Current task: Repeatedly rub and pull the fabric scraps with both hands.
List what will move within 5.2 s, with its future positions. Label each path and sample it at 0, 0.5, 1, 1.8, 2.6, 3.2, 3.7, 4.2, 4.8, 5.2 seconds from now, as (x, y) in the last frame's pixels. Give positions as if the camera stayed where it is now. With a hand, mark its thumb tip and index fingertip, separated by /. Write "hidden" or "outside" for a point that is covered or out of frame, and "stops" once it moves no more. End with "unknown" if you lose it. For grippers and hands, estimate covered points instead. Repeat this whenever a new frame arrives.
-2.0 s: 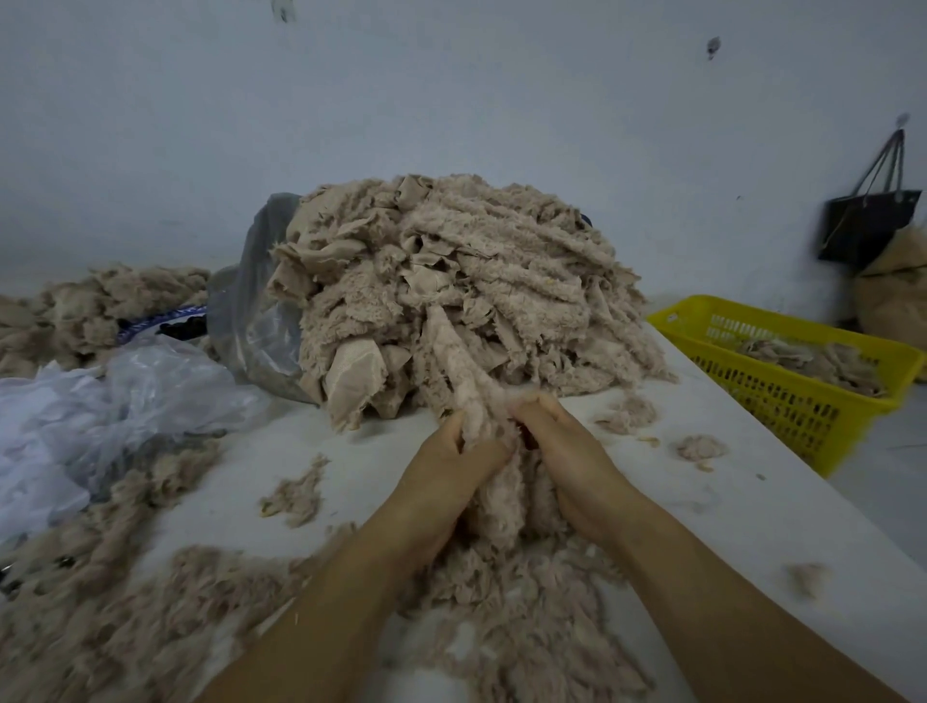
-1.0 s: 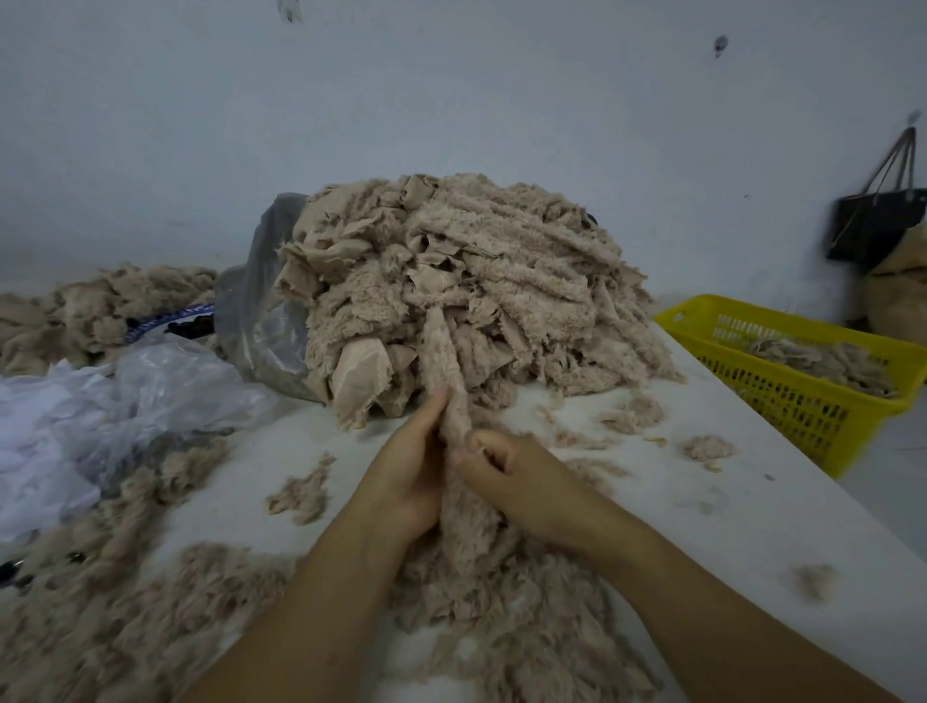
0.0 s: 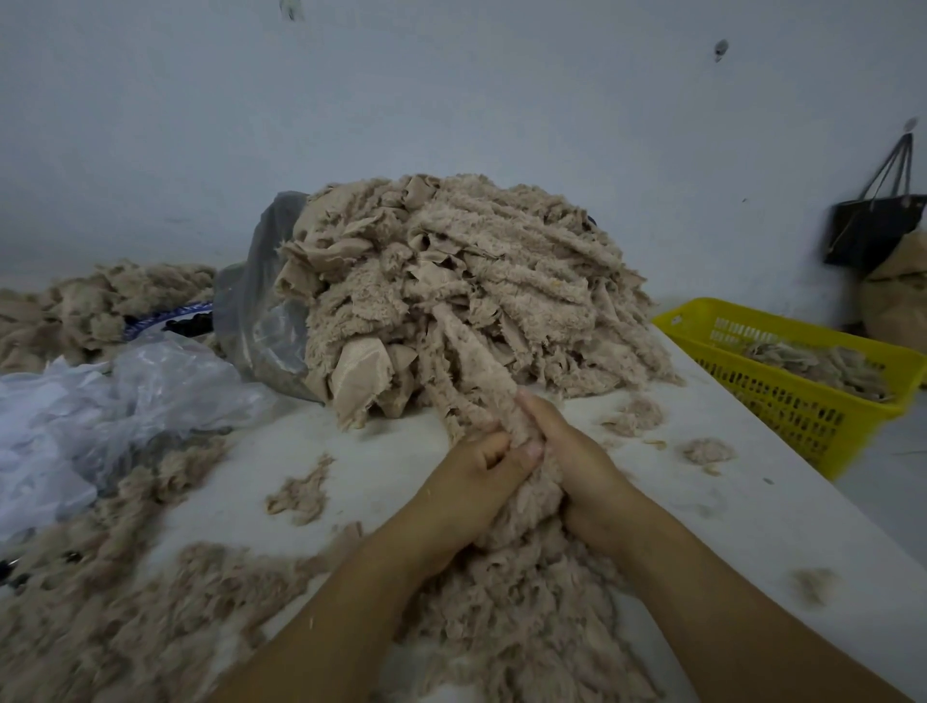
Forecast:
beige fuzzy fabric scrap: (514, 442) (519, 491) (450, 440) (506, 417) (533, 410) (481, 429) (459, 408) (495, 407) (494, 413) (490, 403)
left hand: (537, 440)/(536, 487) (554, 463)/(523, 497) (417, 378)/(448, 373) (405, 400)/(407, 409) (499, 388)/(522, 399) (473, 351)/(497, 355) (411, 370)/(421, 370) (464, 360)/(470, 401) (467, 373)/(463, 381) (468, 386)/(472, 386)
right hand: (511, 391)/(477, 408) (573, 401)/(561, 425) (455, 458)/(464, 477) (548, 385)/(523, 411) (550, 367)/(526, 374) (499, 399)/(491, 381) (514, 398)/(491, 384) (521, 382)/(496, 389) (520, 392)/(510, 372) (533, 393)/(520, 388)

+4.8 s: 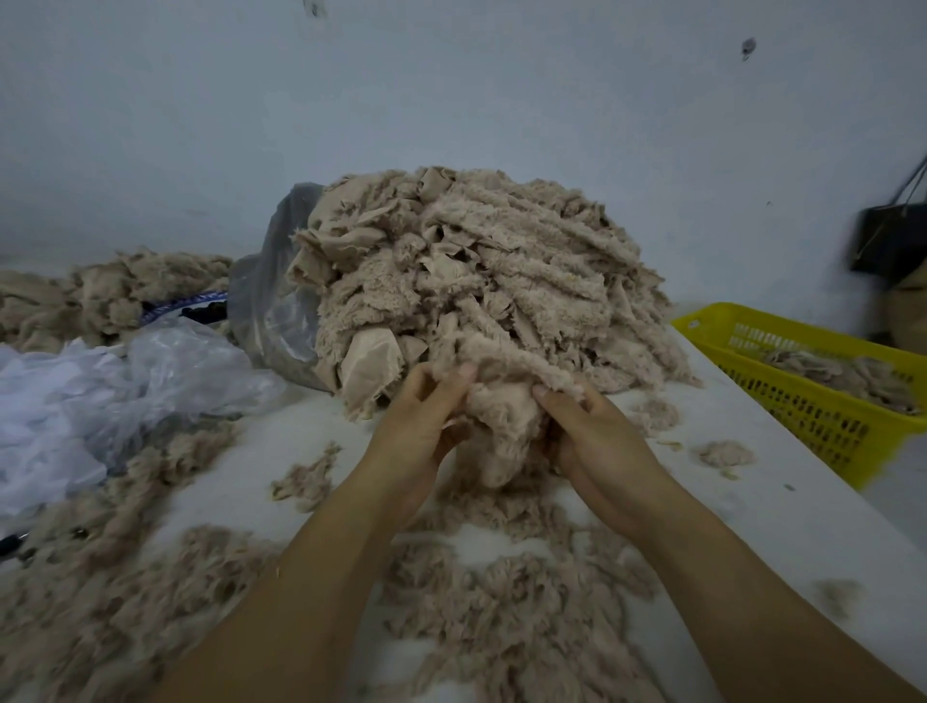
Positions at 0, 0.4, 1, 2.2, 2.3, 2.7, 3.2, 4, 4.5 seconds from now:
beige fuzzy fabric scrap: (504, 406) (499, 396) (491, 386) (493, 426) (470, 427) (488, 398) (495, 398) (515, 419) (455, 401)
left hand: (477, 363)/(473, 371) (477, 377)/(482, 377) (488, 400)/(491, 420) (475, 387)/(491, 416) (475, 386)/(497, 396) (417, 362)/(416, 380) (501, 382)/(528, 401) (487, 388)/(484, 394) (424, 358)/(451, 367)
right hand: (531, 385)/(521, 366) (544, 387)/(532, 381) (517, 382)/(492, 404) (510, 440)/(525, 467) (493, 464)/(513, 485) (571, 407)/(560, 425) (501, 413)/(500, 386) (535, 397)/(552, 449) (490, 464)/(503, 466)

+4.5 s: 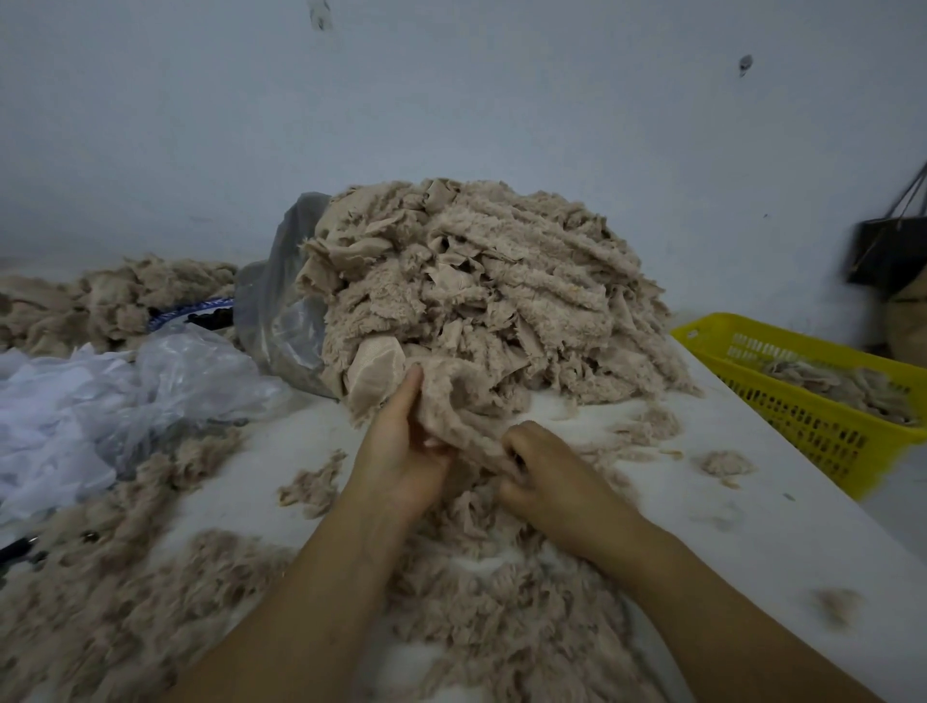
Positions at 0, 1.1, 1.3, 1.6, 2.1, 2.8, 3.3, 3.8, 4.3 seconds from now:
beige fuzzy fabric scrap: (461, 409) (514, 421) (512, 428) (797, 370) hidden hidden hidden hidden hidden
beige fuzzy fabric scrap: hidden hidden hidden (480, 450) (519, 430) (474, 434) (527, 414) (544, 459) (520, 445)
left hand: (431, 366)/(457, 375) (512, 402)/(526, 400) (478, 381)/(504, 395) (455, 419)/(438, 454) (538, 459)/(528, 474) (468, 395)/(490, 405) (555, 436)/(547, 469) (568, 460)/(541, 480) (540, 428)/(529, 449)
right hand: (495, 471)/(508, 474) (525, 394)/(511, 409) (527, 425)/(513, 431) (596, 384)/(580, 400) (527, 408)/(523, 445) (462, 454)/(482, 481) (537, 392)/(498, 449) (612, 402)/(603, 422) (551, 377)/(505, 413)

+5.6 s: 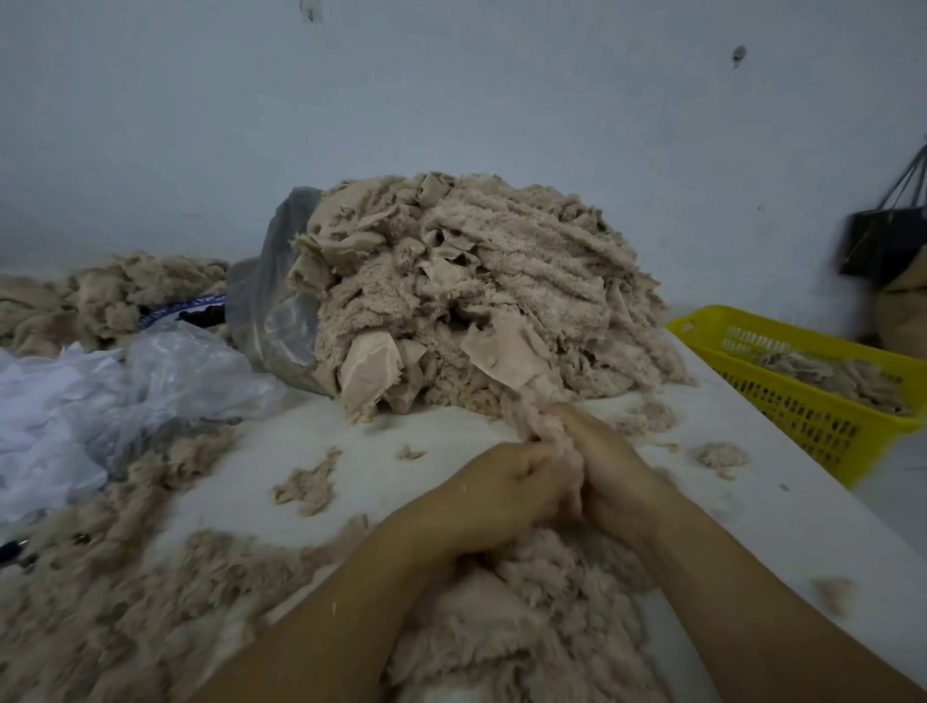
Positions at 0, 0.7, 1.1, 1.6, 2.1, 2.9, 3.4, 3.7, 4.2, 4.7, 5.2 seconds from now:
beige fuzzy fabric scrap: (553, 449) (479, 450) (472, 487) (487, 444) (555, 429) (499, 408) (447, 402) (398, 406) (500, 412) (543, 426) (518, 403)
left hand: (577, 454)/(575, 511) (401, 361)/(436, 372) (386, 360)/(434, 360) (362, 356)/(395, 345) (484, 368)/(476, 378) (465, 363)/(494, 368) (404, 369)/(427, 360) (353, 366)/(376, 348) (492, 392)/(507, 377) (395, 363)/(425, 402) (518, 418)/(515, 437)
right hand: (536, 406)/(527, 429) (592, 391)/(590, 393) (611, 379)/(593, 385) (525, 395)/(533, 441) (612, 364)/(575, 365) (472, 435)/(451, 447) (491, 421)/(535, 483) (561, 372)/(593, 460) (481, 424)/(495, 440) (571, 392)/(562, 409) (551, 387)/(525, 429)

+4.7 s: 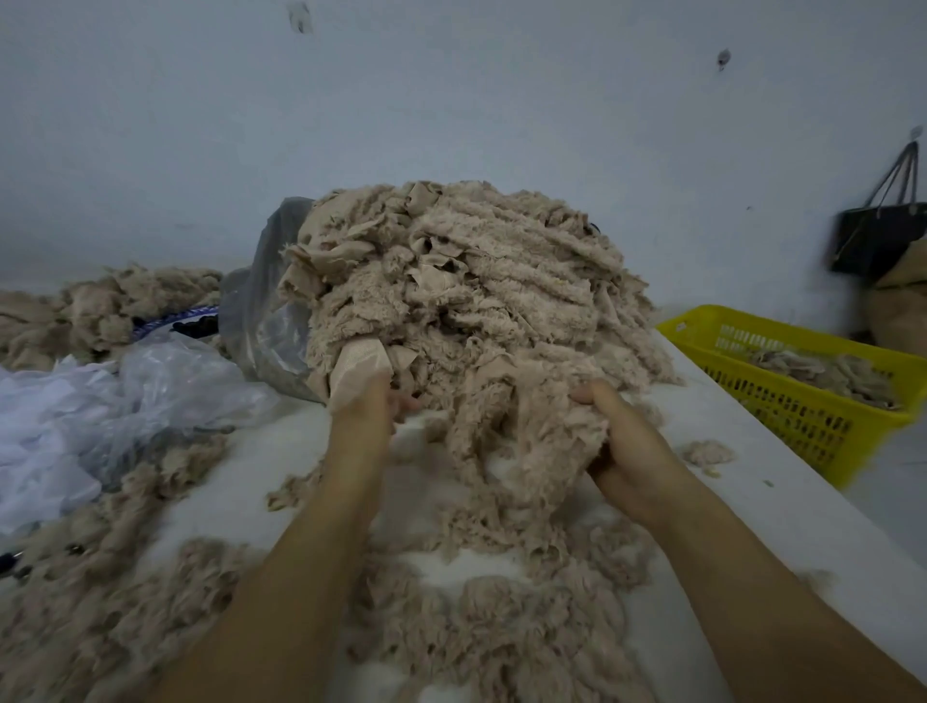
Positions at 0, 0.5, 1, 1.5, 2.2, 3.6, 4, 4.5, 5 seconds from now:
beige fuzzy fabric scrap: (529, 428) (505, 406) (521, 434) (516, 413) (541, 414) (488, 421) (489, 423) (525, 410) (437, 429)
left hand: (384, 369)/(414, 406) (504, 420)/(502, 439) (498, 385)/(496, 388) (488, 374)/(503, 401) (553, 433)/(544, 406) (441, 380)/(466, 382) (463, 389)/(491, 390) (512, 398)/(509, 418) (378, 358)/(409, 383)
right hand: (556, 394)/(547, 411) (537, 389)/(514, 431) (519, 383)/(485, 393) (558, 365)/(537, 385) (568, 358)/(548, 362) (475, 456)/(480, 470) (496, 392)/(475, 404) (584, 368)/(556, 390) (502, 400)/(491, 445)

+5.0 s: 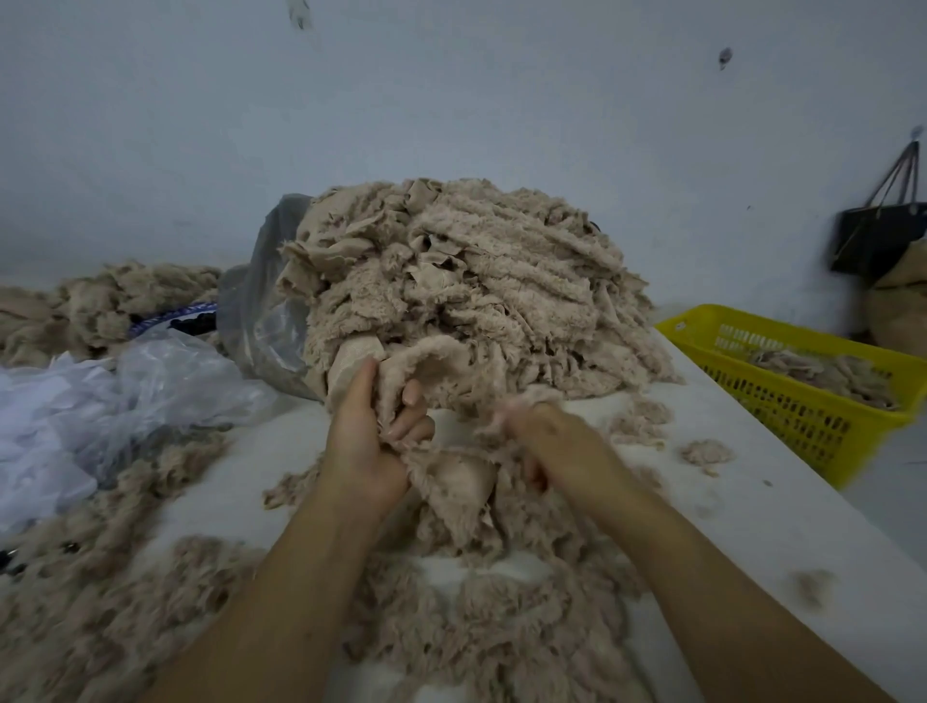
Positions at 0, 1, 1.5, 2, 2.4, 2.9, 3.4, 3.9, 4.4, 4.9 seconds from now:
beige fuzzy fabric scrap: (435, 428) (397, 396) (369, 416) (472, 418) (468, 414) (490, 433) (470, 429) (411, 385) (517, 401) (780, 423)
left hand: (375, 356)/(407, 381) (312, 330)/(382, 329) unknown
right hand: (500, 399)/(489, 444) (581, 402)/(581, 431) (501, 388)/(499, 449) (507, 397)/(502, 435) (492, 413)/(482, 396) (497, 404)/(486, 400) (499, 384)/(497, 358) (583, 381)/(575, 422) (482, 416)/(470, 416) (518, 413)/(525, 421)

